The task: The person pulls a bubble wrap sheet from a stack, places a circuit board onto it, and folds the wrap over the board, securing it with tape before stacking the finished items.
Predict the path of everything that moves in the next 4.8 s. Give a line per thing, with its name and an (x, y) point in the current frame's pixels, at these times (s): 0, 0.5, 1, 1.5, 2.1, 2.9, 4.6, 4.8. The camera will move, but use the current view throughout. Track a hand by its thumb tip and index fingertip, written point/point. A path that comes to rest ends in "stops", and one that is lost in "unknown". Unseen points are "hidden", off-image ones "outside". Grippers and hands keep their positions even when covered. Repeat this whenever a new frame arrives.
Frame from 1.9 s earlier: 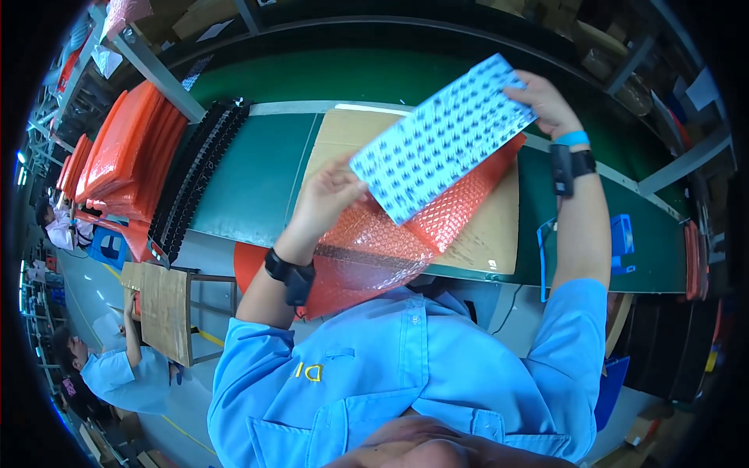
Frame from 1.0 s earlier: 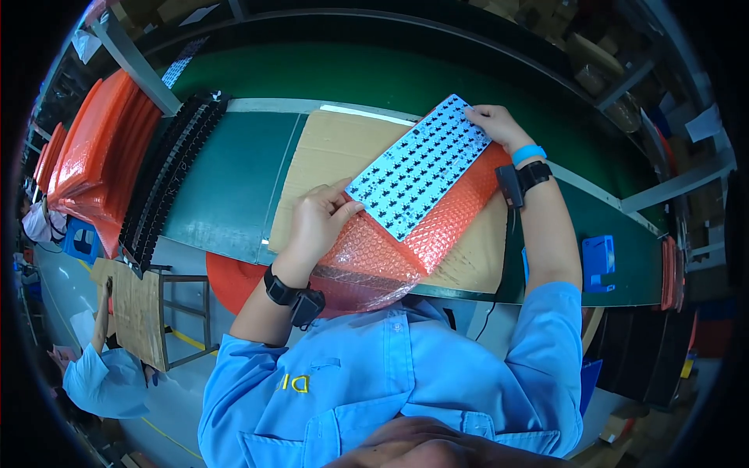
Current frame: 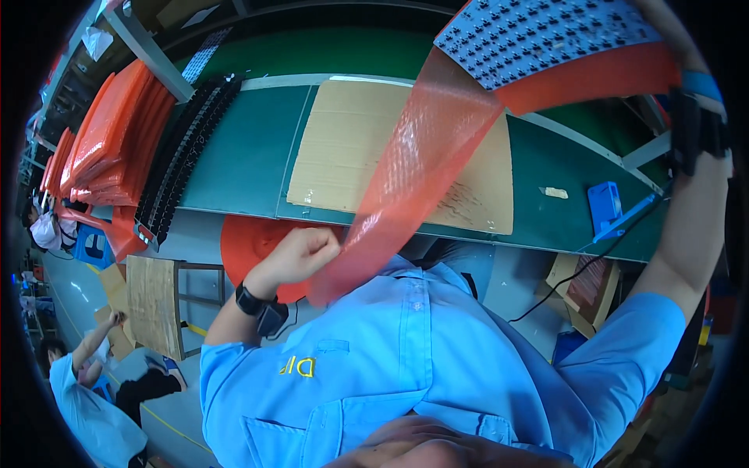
white keyboard circuit board: (544, 35) (491, 53) (502, 37) (448, 114) (439, 117) (444, 115) (461, 90) (461, 90)
red bubble wrap sheet: (480, 111) (452, 144) (474, 115) (464, 126) (443, 140) (443, 136) (466, 114) (466, 114)
white keyboard circuit board: (205, 55) (205, 55) (205, 55) (205, 55) (205, 55) (267, 39) (286, 109) (286, 109)
left hand: (336, 259)/(336, 253) (317, 313)/(320, 307) (492, 163)/(491, 129) (392, 216)/(393, 176) (355, 220)/(354, 194) (261, 74)/(229, 59) (383, 185)/(400, 150) (389, 184)/(404, 142)
right hand: outside (499, 19)/outside (513, 7)/outside (402, 152)/(409, 131) (388, 170)/(384, 135) (381, 178)/(376, 145) (549, 205)/(547, 193) (553, 189)/(553, 183)

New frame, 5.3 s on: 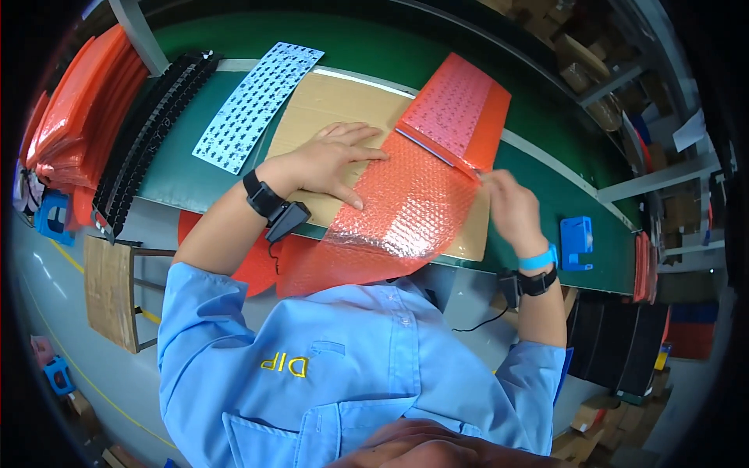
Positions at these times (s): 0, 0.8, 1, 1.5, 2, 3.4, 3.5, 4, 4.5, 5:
red bubble wrap sheet: (442, 131) (447, 134) (446, 133) (455, 127) (453, 127) (452, 153) stops
red bubble wrap sheet: hidden hidden hidden hidden (246, 281) (366, 264) (362, 262) (385, 259) stops
small yellowish utility knife: (482, 177) (513, 225) (517, 225) (526, 227) stops
left hand: (357, 207)/(383, 156) (364, 204)/(372, 154) (360, 213)/(336, 196) (358, 199)/(348, 202) (224, 255)/(219, 262) (367, 247)/(369, 240) (380, 231)/(384, 222) (398, 208)/(414, 185) (395, 203)/(408, 181) (399, 200)/(413, 180)
right hand: (489, 183)/(487, 178) (520, 238)/(521, 228) (506, 217)/(516, 196) (367, 163)/(358, 135) (379, 178)/(380, 146) (403, 224)/(404, 215) (418, 195)/(422, 190) (563, 210)/(562, 214) (593, 245)/(582, 259) (590, 276)/(580, 287)

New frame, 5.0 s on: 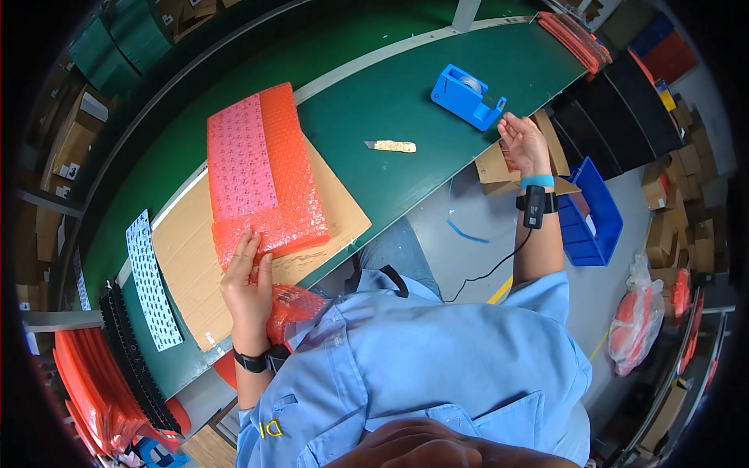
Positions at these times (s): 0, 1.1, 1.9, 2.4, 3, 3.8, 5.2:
white keyboard circuit board: (240, 164) (240, 164) (249, 169) (271, 159) (126, 386) hidden hidden
red bubble wrap sheet: (263, 178) (261, 177) (276, 174) (303, 142) (140, 373) (81, 393) (76, 389)
red bubble wrap sheet: (293, 311) (293, 311) (293, 311) (293, 311) (233, 439) (165, 408) (196, 315)
left hand: (265, 255)/(257, 233) (274, 257)/(263, 238) (288, 255)/(267, 233) (269, 253)/(199, 235) (189, 458)/(181, 444) (83, 423)/(80, 409) (187, 437)/(173, 426)
right hand: (515, 107)/(517, 125) (262, 219)/(267, 203) (239, 128)/(250, 96) (285, 35)/(267, 21) (199, 257)/(183, 240) (276, 249)/(279, 251) (299, 88)/(295, 67)

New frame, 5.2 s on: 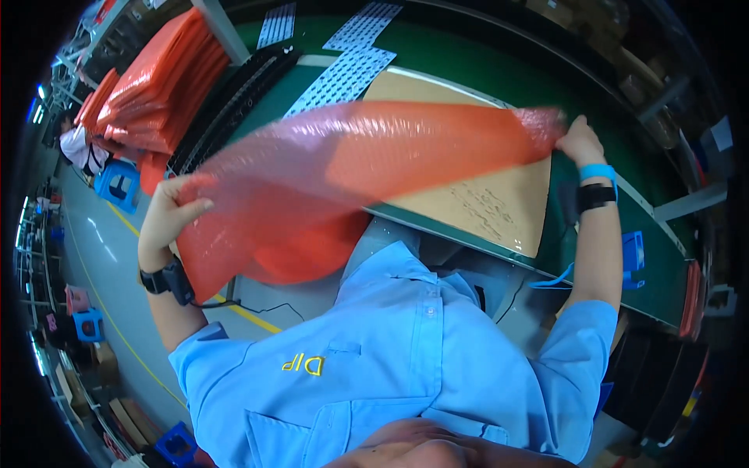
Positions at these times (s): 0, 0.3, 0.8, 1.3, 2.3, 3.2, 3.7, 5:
white keyboard circuit board: (363, 26) (363, 26) (363, 26) (363, 26) (451, 71) (432, 90) stops
white keyboard circuit board: (276, 25) (276, 25) (276, 25) (276, 25) (276, 25) (276, 25) (379, 21) (559, 178)
red bubble wrap sheet: (369, 152) (369, 167) (414, 110) (462, 155) hidden (458, 163) (466, 158) (460, 147)
left hand: (209, 201)/(208, 180) (228, 249)/(235, 225) (205, 253)/(203, 240) (413, 244)/(439, 201) (418, 116)/(398, 74) (329, 87)/(311, 87) (403, 36)/(359, 27) (497, 87)/(490, 88)
right hand: (568, 137)/(577, 123) (387, 192)/(361, 113) (519, 91)/(513, 79) (474, 188)/(478, 160) unknown

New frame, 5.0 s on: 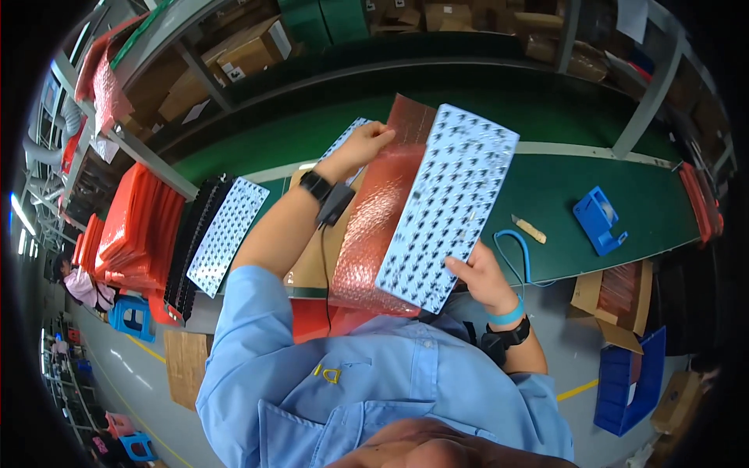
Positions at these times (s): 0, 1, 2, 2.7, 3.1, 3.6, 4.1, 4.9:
white keyboard circuit board: (342, 140) (342, 140) (342, 140) (342, 140) (342, 140) (342, 140) (342, 140) (389, 173)
white keyboard circuit board: (448, 207) (404, 209) (509, 78) (433, 123) (394, 208) (391, 208) (392, 208) (413, 208)
red bubble wrap sheet: (380, 211) (493, 170) (414, 216) (406, 222) (419, 220) (419, 227) (418, 227) (436, 221)
left hand: (396, 136)/(394, 137) (366, 179)/(387, 149) (329, 304)/(334, 293) (393, 314)/(389, 296) (402, 336)/(400, 333) (356, 291)/(351, 286) (330, 227)/(314, 209) (311, 240)/(357, 220)
right hand: (449, 254)/(444, 230) (419, 275)/(407, 257) (563, 6)/outside (428, 105)/(428, 95) (371, 253)/(372, 231) (373, 268)/(374, 241) (382, 297)/(377, 260) (379, 305)/(373, 266)

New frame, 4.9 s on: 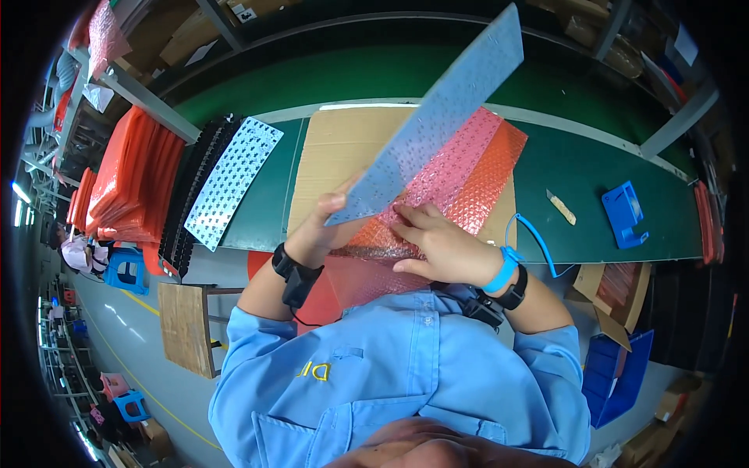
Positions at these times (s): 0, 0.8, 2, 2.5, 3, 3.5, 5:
white keyboard circuit board: (233, 180) (233, 180) (233, 180) (233, 180) (233, 180) (233, 180) (378, 152)
white keyboard circuit board: (431, 123) (437, 137) (441, 169) (453, 154) (555, 55) (412, 171) hidden
red bubble wrap sheet: (468, 181) (460, 209) (462, 220) (476, 221) (421, 173) (421, 192) (427, 220)
left hand: (339, 189)/(386, 170) (309, 157)/(371, 151) (376, 213)/(370, 200) (372, 211)/(365, 198) (309, 274)/(306, 269) (339, 296)/(344, 293) (370, 232)/(323, 167)
right hand: (401, 266)/(397, 222) (487, 79)/(483, 84) (478, 109)/(483, 97) (487, 80)/(479, 66) (608, 1)/outside (369, 239)/(375, 209) (450, 86)/(444, 69)

